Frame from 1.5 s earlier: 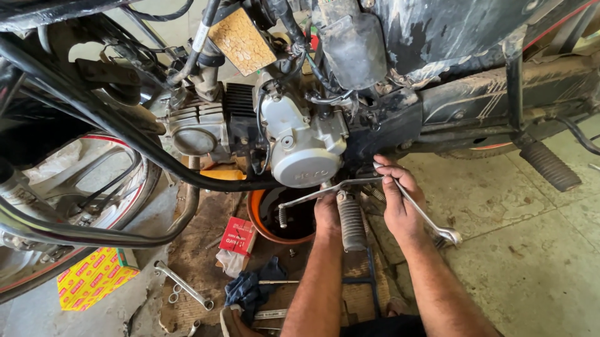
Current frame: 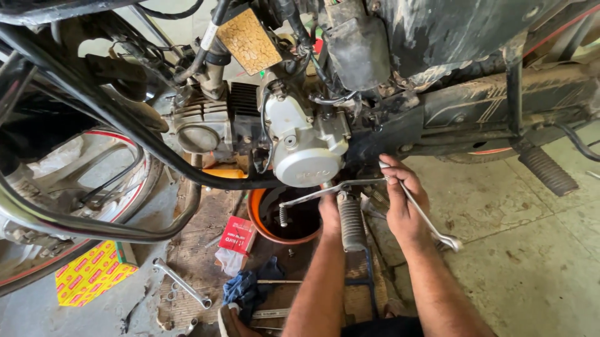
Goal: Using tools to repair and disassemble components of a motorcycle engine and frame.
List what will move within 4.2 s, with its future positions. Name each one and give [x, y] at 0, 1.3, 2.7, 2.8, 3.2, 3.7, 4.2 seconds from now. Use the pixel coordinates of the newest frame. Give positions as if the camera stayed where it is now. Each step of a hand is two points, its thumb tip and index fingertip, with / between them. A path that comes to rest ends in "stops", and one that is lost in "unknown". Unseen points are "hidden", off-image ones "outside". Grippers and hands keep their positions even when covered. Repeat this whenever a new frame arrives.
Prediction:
metal gear shift lever: [331, 189] [332, 206] [297, 292] [298, 289] [296, 287] [295, 291] [295, 293]
silver ring spanner: [420, 210] [428, 205] [313, 266] [312, 268] [312, 265] [309, 272] [311, 274]
left hand: [329, 183]/[347, 183] [270, 216]/[274, 213] [298, 271]/[297, 274] [299, 271]/[296, 273] [298, 273]/[297, 268] [302, 281]/[305, 273] [301, 277]/[299, 268]
right hand: [392, 179]/[385, 172] [402, 191]/[391, 183] [300, 269]/[287, 269] [300, 270]/[287, 270] [301, 266]/[290, 267] stops

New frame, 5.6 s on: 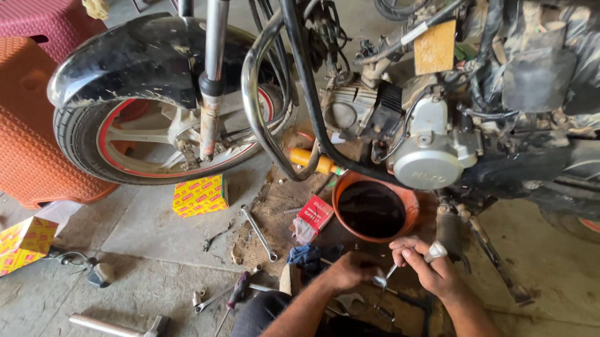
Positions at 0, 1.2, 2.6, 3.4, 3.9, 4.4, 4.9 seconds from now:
metal gear shift lever: [377, 280] [299, 236] [275, 211] stops
silver ring spanner: [412, 259] [380, 272] [400, 266] stops
blue T-handle socket wrench: [396, 293] [396, 293] [404, 294] [526, 254] [532, 252] [523, 248] [528, 248]
left hand: [379, 275]/[381, 267] [286, 213]/[287, 210] [381, 262]/[377, 275] [533, 215]/[505, 183] outside [480, 312]/[484, 309] [491, 217]/[489, 214]
right hand: [407, 252]/[394, 249] [386, 277]/[396, 284] [438, 305]/[417, 304] [556, 312]/[526, 290] [504, 321]/[502, 308] [538, 319]/[511, 296] [571, 290]/[520, 267]

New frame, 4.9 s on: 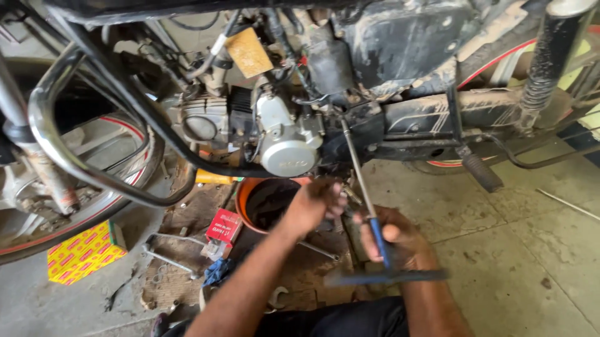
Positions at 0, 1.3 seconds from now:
blue T-handle socket wrench: [367, 204] [379, 215]
left hand: [339, 187]/[340, 184] [345, 155]/[339, 116]

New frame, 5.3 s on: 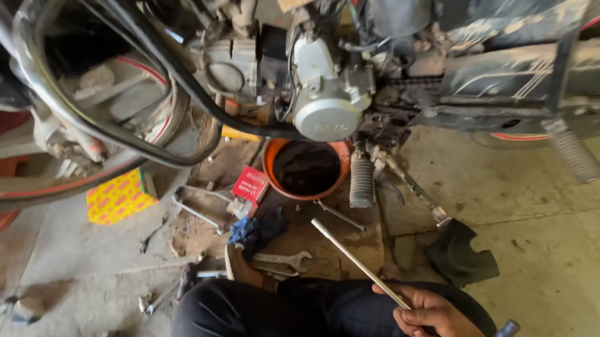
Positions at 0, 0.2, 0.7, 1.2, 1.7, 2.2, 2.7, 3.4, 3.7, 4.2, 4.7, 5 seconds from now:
blue T-handle socket wrench: [389, 292] [391, 285] [347, 288] [359, 203] [342, 194] [329, 187] [324, 192] [329, 195] [319, 195] [325, 193] [321, 199] [336, 196]
left hand: [28, 288]/[60, 235] [147, 290]/[158, 255] [328, 234]/[333, 221] [336, 100]/[341, 95] [330, 96]/[320, 75] [330, 95]/[307, 75] [442, 295]/[415, 281] [232, 268]/[225, 255] [217, 274]/[208, 261] [221, 274]/[211, 263] [225, 271]/[215, 261] [226, 270]/[217, 258]
right hand: [406, 315]/[378, 290] [404, 305]/[381, 285] [386, 308]/[351, 298] [370, 266]/[345, 235] [349, 261]/[325, 230] [325, 255]/[309, 229] unknown

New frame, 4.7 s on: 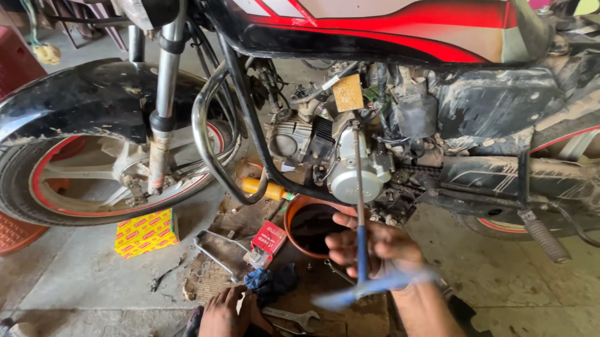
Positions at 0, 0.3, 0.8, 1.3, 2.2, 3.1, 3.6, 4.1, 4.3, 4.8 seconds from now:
blue T-handle socket wrench: [361, 217] [371, 216] [363, 224] [391, 230] [384, 249] [375, 254] [388, 242] [420, 239] [403, 247] [357, 242]
left hand: [250, 297]/[244, 286] [249, 299]/[243, 286] [247, 300]/[243, 286] [351, 157]/[357, 139] [349, 130]/[344, 125] [350, 122]/[341, 112] [308, 178]/[305, 169] [307, 293]/[308, 294] [312, 277]/[313, 272] [301, 261]/[298, 252]
right hand: [381, 236]/[336, 222] [390, 238]/[346, 223] [374, 248]/[340, 228] [404, 252]/[369, 225] [398, 289]/[354, 262] [389, 287]/[350, 264] [396, 273]/[365, 246] [421, 264]/[394, 232] [405, 271]/[376, 245] [361, 260]/[331, 239]

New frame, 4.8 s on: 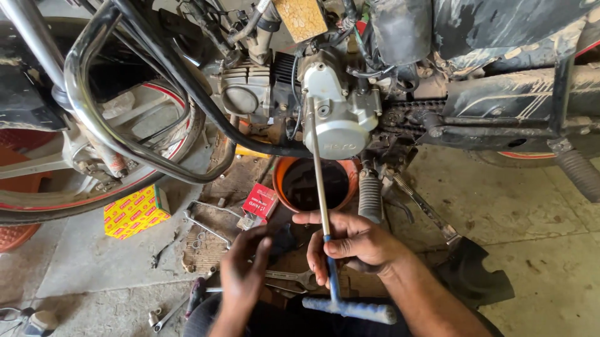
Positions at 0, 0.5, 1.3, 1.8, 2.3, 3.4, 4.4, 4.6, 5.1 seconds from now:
blue T-handle socket wrench: [324, 220] [322, 218] [308, 219] [309, 215] [309, 218] [316, 218] [314, 223] [314, 226] [321, 245]
left hand: [269, 242]/[267, 230] [314, 309]/[297, 274] [367, 328]/[348, 313] [227, 289]/[243, 280] [250, 217]/[246, 198] [314, 114]/[314, 114] [309, 109]/[310, 111] [308, 108]/[309, 111] [311, 104]/[309, 115]
right hand: [328, 247]/[295, 218] [328, 240]/[292, 211] [301, 312]/[290, 285] [318, 262]/[289, 249] [319, 241]/[282, 239] [344, 247]/[293, 239] [320, 259]/[301, 251] [338, 267]/[284, 231] [329, 279]/[304, 260]

